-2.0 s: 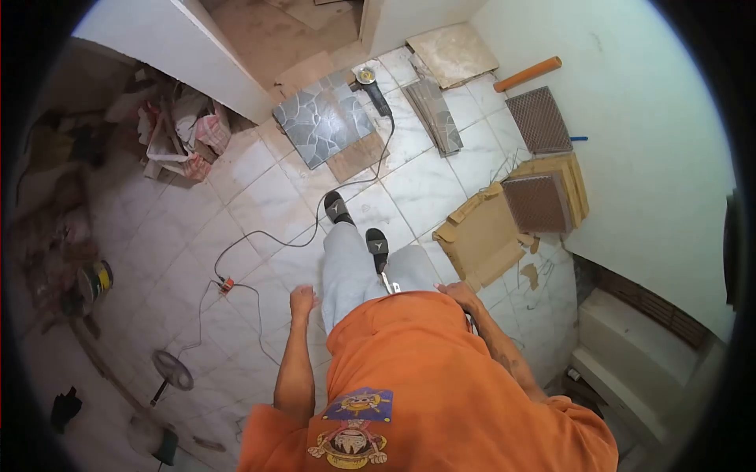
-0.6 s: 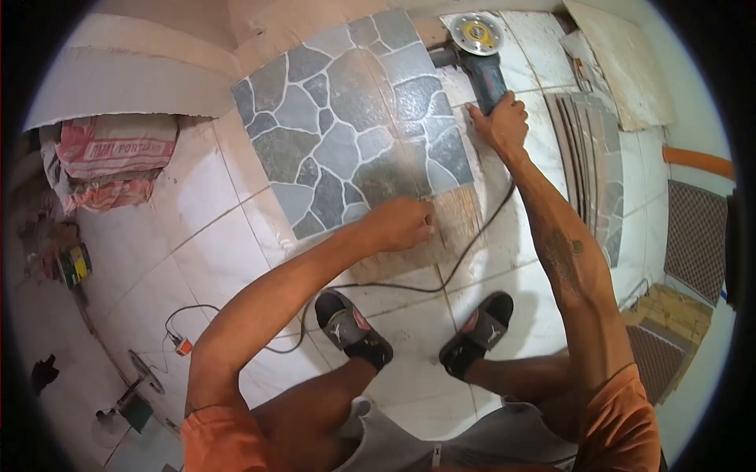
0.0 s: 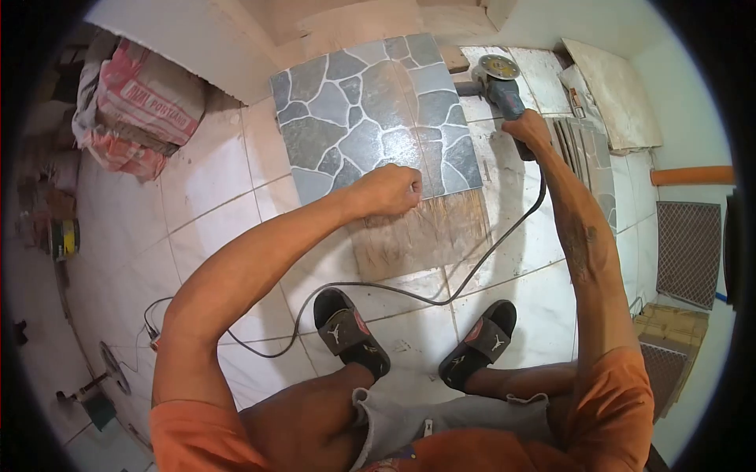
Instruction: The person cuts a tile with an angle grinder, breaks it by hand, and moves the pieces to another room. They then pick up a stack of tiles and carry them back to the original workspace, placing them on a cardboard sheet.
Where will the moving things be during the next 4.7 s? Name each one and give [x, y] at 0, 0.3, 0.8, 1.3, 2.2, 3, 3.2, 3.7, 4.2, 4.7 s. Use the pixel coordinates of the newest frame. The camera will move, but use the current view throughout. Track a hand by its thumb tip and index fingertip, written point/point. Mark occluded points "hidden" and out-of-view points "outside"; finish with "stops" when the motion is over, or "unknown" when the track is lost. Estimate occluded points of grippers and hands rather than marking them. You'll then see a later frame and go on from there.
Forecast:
corded angle grinder: [506, 99] [540, 89] [491, 107] [403, 102] [355, 78] [363, 69] [362, 69] [363, 69] [363, 69] [365, 75]
left hand: [417, 198]/[411, 192] [384, 194]/[378, 189] [432, 103]/[420, 73] [373, 98]/[364, 68] [387, 56]/[380, 65] [388, 55]/[376, 66] [389, 54]/[378, 66] [388, 55]/[379, 66] [387, 57]/[375, 69] [392, 64]/[381, 76]
right hand: [506, 127]/[521, 125] [536, 117]/[551, 117] [496, 122]/[489, 132] [409, 125]/[407, 141] [365, 100]/[380, 104] [365, 87]/[389, 87] [368, 89]/[388, 85] [365, 88]/[387, 88] [368, 92]/[387, 90] [371, 100]/[387, 100]

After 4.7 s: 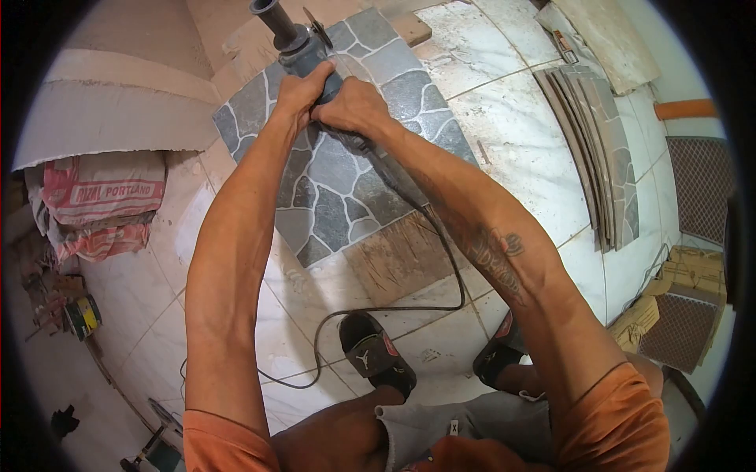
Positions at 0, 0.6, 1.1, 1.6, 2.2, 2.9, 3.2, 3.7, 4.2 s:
corded angle grinder: [317, 74] [326, 87] [336, 100] [346, 112] [357, 129] [371, 150] [380, 163] [390, 177] [393, 184]
left hand: [335, 61]/[328, 77] [341, 74]/[335, 91] [352, 89]/[349, 104] [361, 100]/[356, 117] [374, 120]/[368, 141] [390, 146]/[379, 160] [400, 160]/[389, 175] [409, 176]/[398, 189] [411, 181]/[403, 194]
right hand: [322, 115]/[344, 105] [330, 129]/[354, 116] [335, 145]/[368, 127] [346, 160]/[377, 140] [363, 180]/[390, 157] [375, 205]/[405, 179] [387, 218]/[412, 189] [400, 232]/[420, 205] [400, 238]/[422, 213]

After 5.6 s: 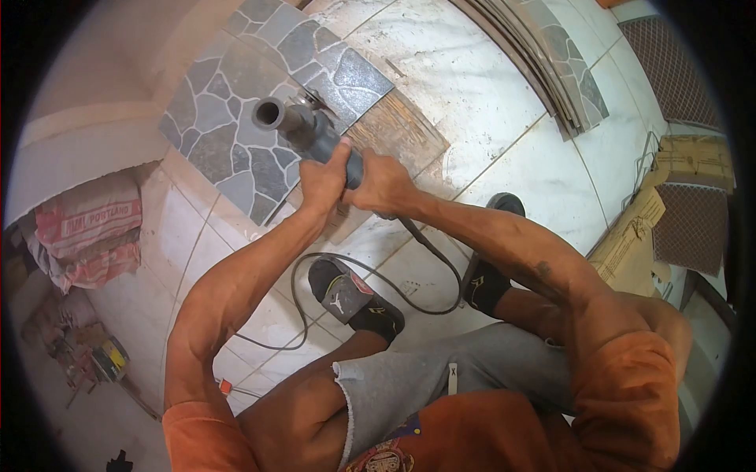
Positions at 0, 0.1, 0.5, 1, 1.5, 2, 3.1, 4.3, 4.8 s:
corded angle grinder: [330, 147] [334, 150] [343, 163] [356, 174] [364, 183] [314, 144] [279, 102] [286, 108] [299, 121]
left hand: [346, 140]/[347, 158] [349, 143]/[349, 158] [361, 153]/[361, 165] [373, 164]/[371, 172] [385, 178]/[374, 183] [328, 138]/[330, 152] [293, 93]/[297, 109] [298, 101]/[304, 119] [313, 114]/[317, 130]
right hand: [347, 194]/[368, 166] [350, 197]/[368, 168] [359, 208]/[379, 175] [374, 218]/[393, 192] [384, 227]/[404, 203] [336, 190]/[356, 162] [298, 148]/[322, 120] [298, 154]/[328, 126] [317, 167]/[341, 139]

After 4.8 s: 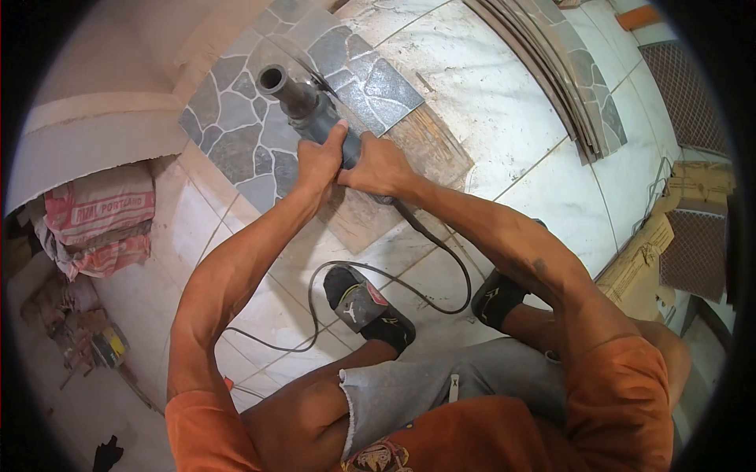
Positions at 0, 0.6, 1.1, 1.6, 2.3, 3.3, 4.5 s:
corded angle grinder: [328, 130] [342, 146] [349, 154] [360, 166] [370, 178] [312, 118] [444, 11]
left hand: [343, 124]/[345, 140] [359, 140]/[359, 155] [368, 147]/[369, 162] [380, 162]/[380, 176] [392, 173]/[390, 182] [325, 111]/[326, 117] [344, 198]/[330, 154]
right hand: [344, 178]/[368, 151] [356, 192]/[379, 166] [370, 202]/[388, 174] [378, 214]/[397, 184] [389, 224]/[408, 198] [318, 181]/[340, 163] [453, 41]/[473, 27]

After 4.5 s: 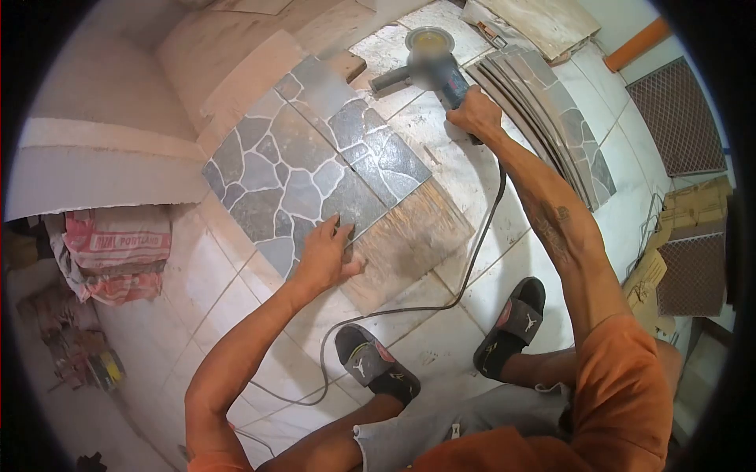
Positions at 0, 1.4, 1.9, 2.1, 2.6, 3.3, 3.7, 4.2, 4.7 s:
corded angle grinder: [449, 83] [399, 74] [406, 80] stops
large grey stone-pattern tile: [298, 179] [298, 179] [298, 179] [298, 179] [302, 185] [285, 191] [281, 192] [291, 193] [291, 190]
narrow grey stone-pattern tile strip: [357, 130] [357, 130] [351, 125] [352, 127] [356, 125] [354, 127] [342, 128] [365, 117] [554, 102]
left hand: [359, 265]/[348, 224] [360, 269]/[348, 226] [367, 267]/[350, 224] [370, 266]/[349, 224] [383, 261]/[359, 223] [385, 249]/[359, 221] [365, 252]/[348, 224] [261, 235]/[250, 228] [262, 246]/[279, 252]
right hand: [457, 115]/[475, 99] [394, 107]/[403, 92] [401, 167]/[408, 153] [403, 165]/[409, 153] [405, 175]/[405, 163] [395, 171]/[421, 145] [384, 154]/[404, 154] [426, 104]/[438, 124] [607, 125]/[604, 141]

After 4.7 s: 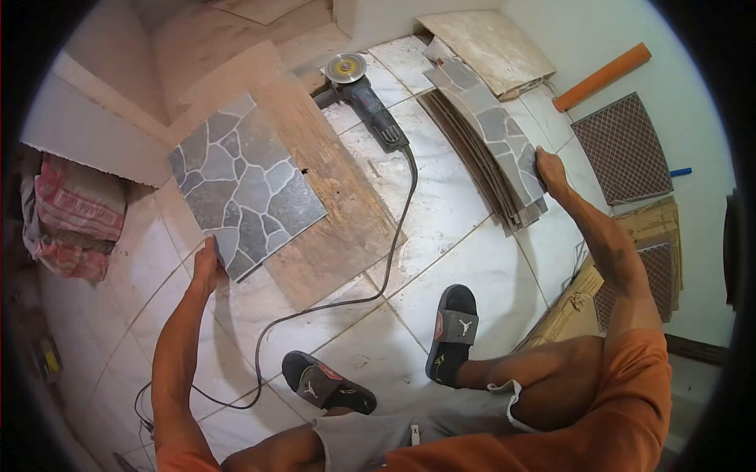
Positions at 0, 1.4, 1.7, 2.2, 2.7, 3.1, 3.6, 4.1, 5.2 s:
large grey stone-pattern tile: [244, 185] [220, 203] [200, 264] [169, 297] [167, 292] [176, 289] [189, 287] stops
narrow grey stone-pattern tile strip: [490, 127] [502, 142] [499, 142] [499, 147] [501, 146] [499, 142] stops
left hand: [210, 234]/[225, 244] [176, 243]/[191, 259] [157, 303]/[175, 312] [142, 342]/[156, 343] [145, 337]/[156, 340] [162, 336]/[170, 341] [174, 332]/[178, 339] [175, 270]/[170, 268] [334, 183]/[322, 179]
right hand: [538, 147]/[536, 163] [525, 141]/[532, 143] [498, 125]/[505, 126] [478, 117]/[484, 115] [483, 121]/[489, 121] [468, 124]/[475, 124] [394, 133]/[401, 127] [360, 137]/[366, 131] [470, 160]/[475, 155]

